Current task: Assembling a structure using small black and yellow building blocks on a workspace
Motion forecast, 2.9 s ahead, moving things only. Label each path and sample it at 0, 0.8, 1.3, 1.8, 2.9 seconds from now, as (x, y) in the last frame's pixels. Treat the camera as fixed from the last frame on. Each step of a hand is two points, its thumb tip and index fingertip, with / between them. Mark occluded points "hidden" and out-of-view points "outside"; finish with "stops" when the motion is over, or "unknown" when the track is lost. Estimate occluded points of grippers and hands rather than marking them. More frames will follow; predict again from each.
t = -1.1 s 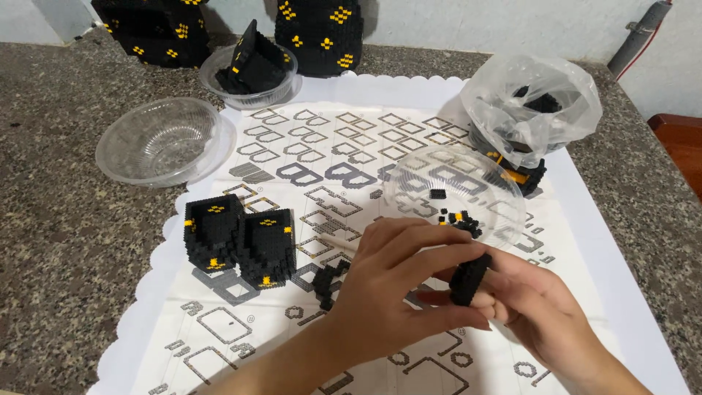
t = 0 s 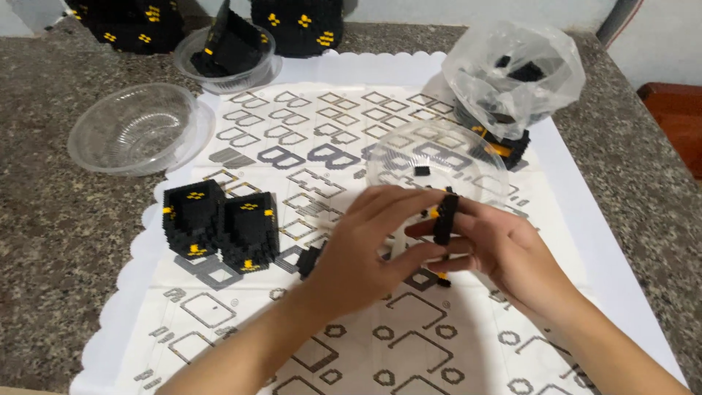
small black block assembly: (445, 218) (465, 198) (487, 188) (507, 170) (450, 207)
left hand: (439, 243)/(440, 193) (467, 227)/(468, 175) (372, 177)/(390, 184) (316, 178)/(325, 154) (450, 210)/(454, 186)
right hand: (457, 214)/(421, 206) (478, 200)/(449, 183) (500, 194)/(474, 167) (512, 169)/(490, 151) (458, 237)/(464, 178)

